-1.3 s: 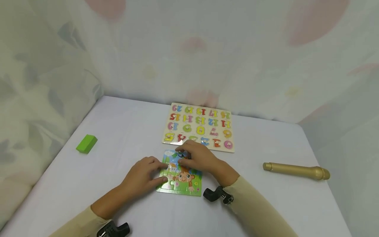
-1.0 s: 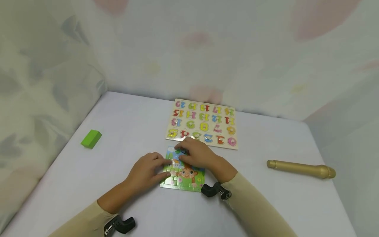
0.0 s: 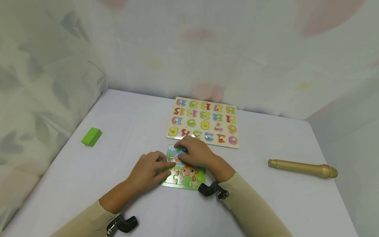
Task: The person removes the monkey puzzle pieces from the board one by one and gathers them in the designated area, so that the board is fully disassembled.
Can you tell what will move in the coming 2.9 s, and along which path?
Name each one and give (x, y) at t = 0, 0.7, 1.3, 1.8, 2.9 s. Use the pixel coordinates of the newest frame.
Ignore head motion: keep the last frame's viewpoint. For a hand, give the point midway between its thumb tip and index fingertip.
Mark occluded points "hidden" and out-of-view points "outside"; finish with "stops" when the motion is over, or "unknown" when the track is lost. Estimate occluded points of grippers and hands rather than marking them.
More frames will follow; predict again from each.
sky and leaf corner puzzle piece: (175, 153) (174, 154) (175, 153) (177, 152) (183, 149)
right hand: (172, 153) (172, 152) (172, 153) (172, 151) (178, 147)

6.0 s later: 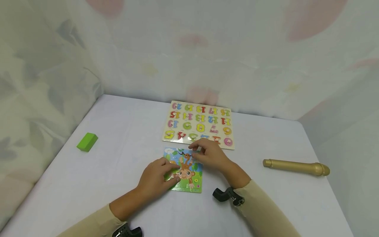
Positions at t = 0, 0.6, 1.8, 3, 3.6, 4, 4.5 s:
right hand: (186, 153) (174, 157) (176, 159) (175, 158) (174, 156) (173, 155) (178, 155)

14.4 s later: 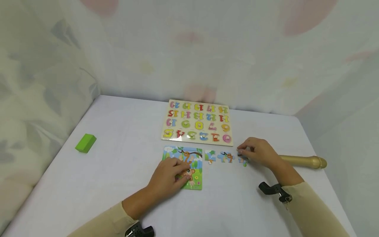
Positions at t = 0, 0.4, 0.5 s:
left hand: (187, 174) (182, 175) (179, 174)
right hand: (235, 152) (224, 152) (220, 153)

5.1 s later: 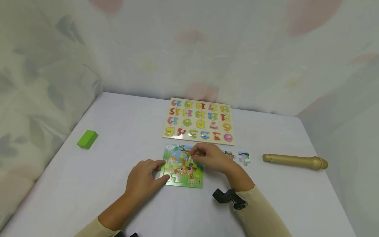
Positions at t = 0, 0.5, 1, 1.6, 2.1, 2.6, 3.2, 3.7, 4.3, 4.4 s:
house and grass puzzle piece: (191, 161) (207, 165) (212, 170) (212, 170) (211, 171) (212, 173) (212, 173) hidden hidden hidden
left hand: (162, 171) (162, 171) (162, 171) (162, 171) (162, 171) (166, 170) (173, 172) stops
right hand: (187, 158) (204, 162) (208, 167) (209, 169) (210, 167) (203, 161) (183, 159) stops

